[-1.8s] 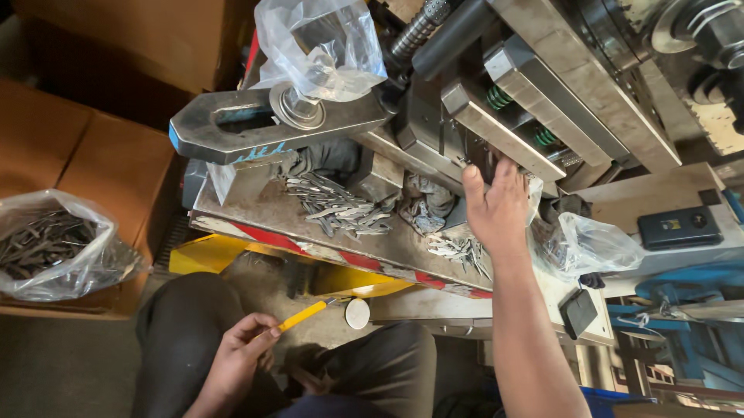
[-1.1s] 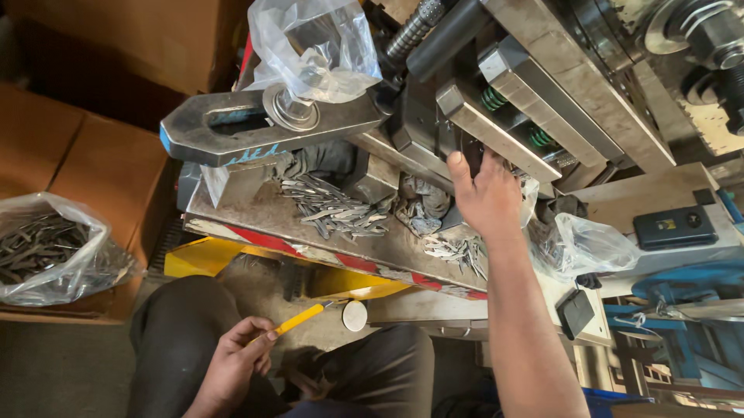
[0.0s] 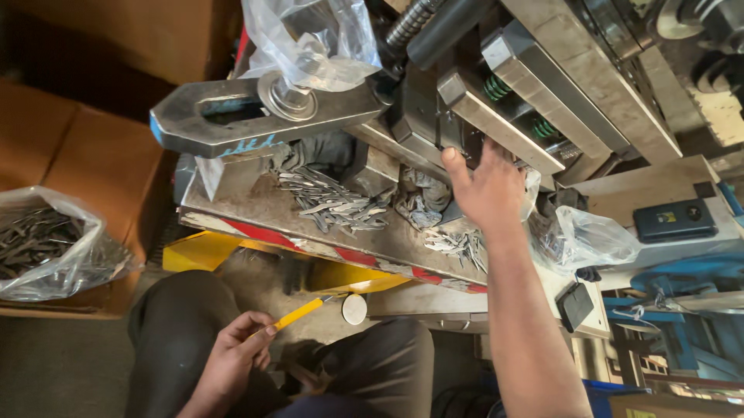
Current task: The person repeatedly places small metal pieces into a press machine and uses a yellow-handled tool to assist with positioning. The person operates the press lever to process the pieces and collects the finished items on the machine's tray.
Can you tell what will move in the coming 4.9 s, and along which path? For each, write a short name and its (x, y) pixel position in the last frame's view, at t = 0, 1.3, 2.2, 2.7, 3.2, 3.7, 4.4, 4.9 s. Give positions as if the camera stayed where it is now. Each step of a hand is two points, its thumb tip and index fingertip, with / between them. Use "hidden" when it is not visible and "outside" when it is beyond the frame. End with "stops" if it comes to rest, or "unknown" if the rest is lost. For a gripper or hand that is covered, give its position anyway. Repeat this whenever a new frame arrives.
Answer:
yellow-handled tool: (299, 313) (291, 330) (293, 316) stops
left hand: (271, 332)/(272, 329) (264, 348)/(266, 342) (265, 336)/(265, 334) (271, 335)/(273, 333) (267, 333)/(268, 329) (265, 334)/(266, 331) (271, 338)/(271, 334) (272, 333)/(271, 328)
right hand: (448, 154)/(493, 127) (421, 283)/(431, 272) (439, 175)/(474, 139) (436, 146)/(474, 123) (433, 160)/(463, 127) (427, 157)/(472, 134) (433, 144)/(468, 120) (428, 170)/(471, 136)

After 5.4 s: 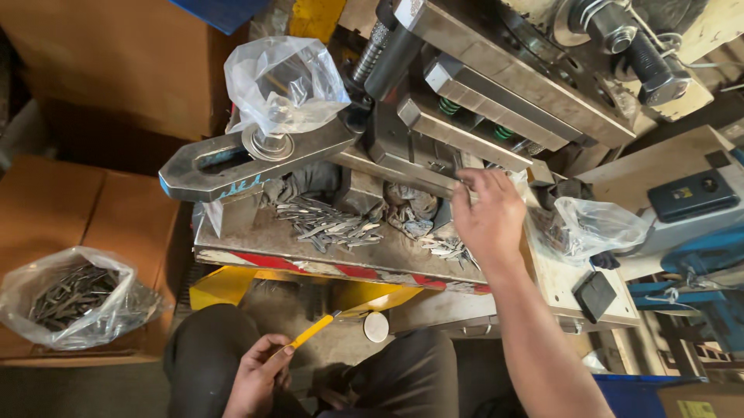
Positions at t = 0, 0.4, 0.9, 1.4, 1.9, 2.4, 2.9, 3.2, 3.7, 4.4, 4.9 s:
left hand: (289, 351)/(288, 346) (288, 351)/(288, 347) (299, 362)/(300, 360) (301, 361)/(301, 358) (300, 362)/(300, 360) (295, 358)/(295, 354) (296, 361)/(297, 359) (298, 365)/(298, 362) (295, 360)/(295, 357) (294, 358)/(295, 355) (288, 350)/(288, 345)
right hand: (459, 184)/(462, 176) (456, 183)/(460, 167) (417, 171)/(447, 137) (414, 163)/(443, 130) (414, 165)/(446, 131) (430, 173)/(465, 138) (424, 172)/(461, 134) (411, 182)/(464, 139) (428, 186)/(479, 146) (428, 183)/(478, 138) (436, 222)/(460, 188)

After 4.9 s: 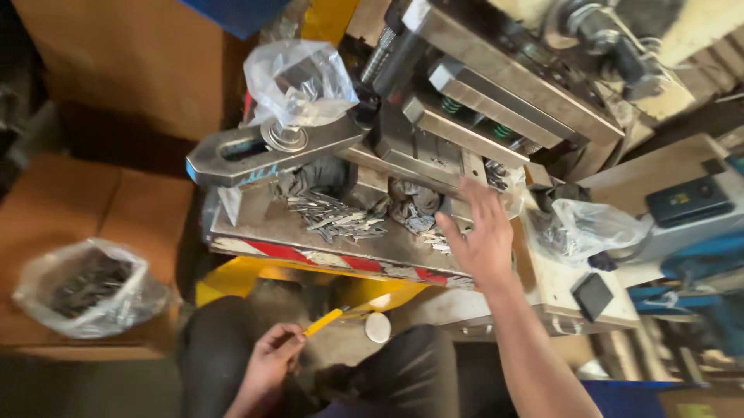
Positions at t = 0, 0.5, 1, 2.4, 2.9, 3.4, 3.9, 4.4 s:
yellow-handled tool: (323, 322) (319, 330) (310, 346) (394, 243) (435, 174) (452, 177) (423, 169) (425, 158)
left hand: (299, 340)/(299, 335) (293, 349)/(295, 344) (285, 362)/(287, 356) (372, 266)/(370, 261) (427, 179)/(425, 174) (438, 183)/(436, 178) (411, 172)/(410, 169) (414, 157)/(411, 156)
right hand: (440, 217)/(464, 185) (433, 249)/(432, 252) (436, 262)/(439, 271) (458, 288)/(463, 291) (458, 286)/(462, 289) (471, 259)/(470, 258) (460, 205)/(486, 183) (491, 201)/(500, 200)

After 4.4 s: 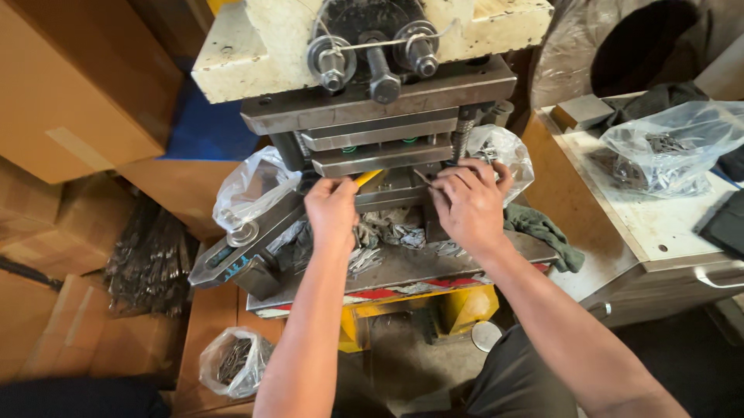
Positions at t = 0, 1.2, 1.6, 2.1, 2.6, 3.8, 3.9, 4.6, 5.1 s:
yellow-handled tool: (366, 178) (371, 182) (376, 181) (391, 300) (385, 365) (386, 358) (386, 356) (383, 348) (388, 350)
left hand: (353, 183)/(353, 182) (358, 183)/(356, 181) (366, 184)/(365, 187) (364, 318)/(363, 316) (367, 378)/(365, 375) (368, 370)/(367, 369) (368, 370)/(367, 369) (362, 364)/(363, 363) (371, 367)/(369, 367)
right hand: (435, 190)/(439, 186) (473, 252)/(476, 237) (472, 251)/(475, 237) (449, 238)/(456, 205) (384, 206)/(395, 165) (416, 185)/(413, 178) (414, 184)/(411, 175) (403, 202)/(402, 164) (379, 180)/(393, 137)

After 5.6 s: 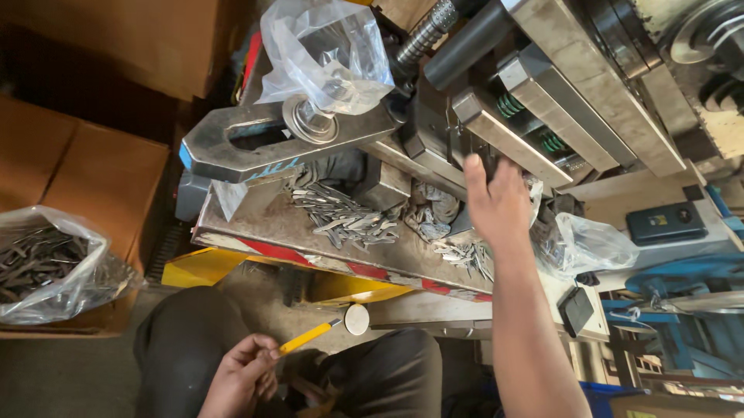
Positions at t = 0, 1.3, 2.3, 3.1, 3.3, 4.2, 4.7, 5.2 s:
yellow-handled tool: (305, 338) (305, 338) (305, 342) (290, 351) (291, 347) (304, 337) stops
left hand: (273, 355)/(273, 352) (274, 356)/(274, 352) (272, 361)/(273, 360) (263, 364)/(266, 359) (259, 360)/(262, 354) (273, 355)/(271, 350) stops
right hand: (472, 160)/(502, 145) (466, 172)/(499, 142) (466, 200)/(498, 169) (429, 292)/(441, 277) (443, 293)/(448, 287) (453, 177)/(496, 141) (455, 164)/(490, 134) (456, 161)/(489, 133)

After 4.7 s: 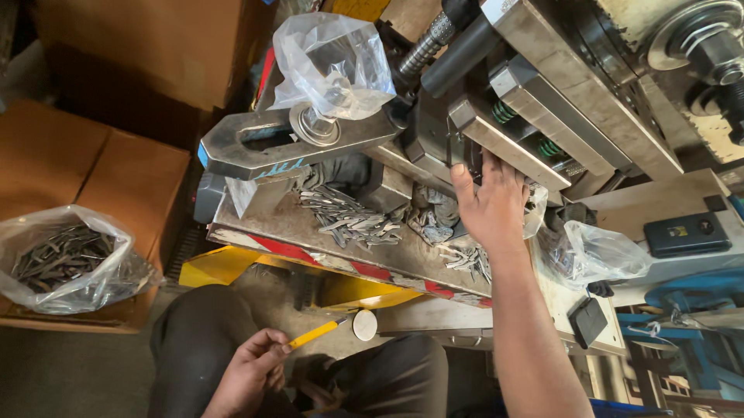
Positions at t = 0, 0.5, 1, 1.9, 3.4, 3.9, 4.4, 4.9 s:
yellow-handled tool: (313, 334) (313, 332) (314, 333) (310, 335) (310, 336) (316, 305) (419, 138) (414, 140)
left hand: (285, 348)/(285, 344) (285, 346)/(286, 345) (285, 348)/(286, 345) (282, 348)/(284, 347) (281, 347)/(280, 347) (282, 325)/(283, 320) (403, 136)/(400, 134) (397, 134)/(397, 133)
right hand: (455, 169)/(489, 142) (456, 167)/(487, 141) (456, 160)/(487, 139) (457, 174)/(494, 149) (446, 190)/(495, 151) (437, 208)/(485, 157) (419, 185)/(437, 138) (421, 188)/(444, 133)

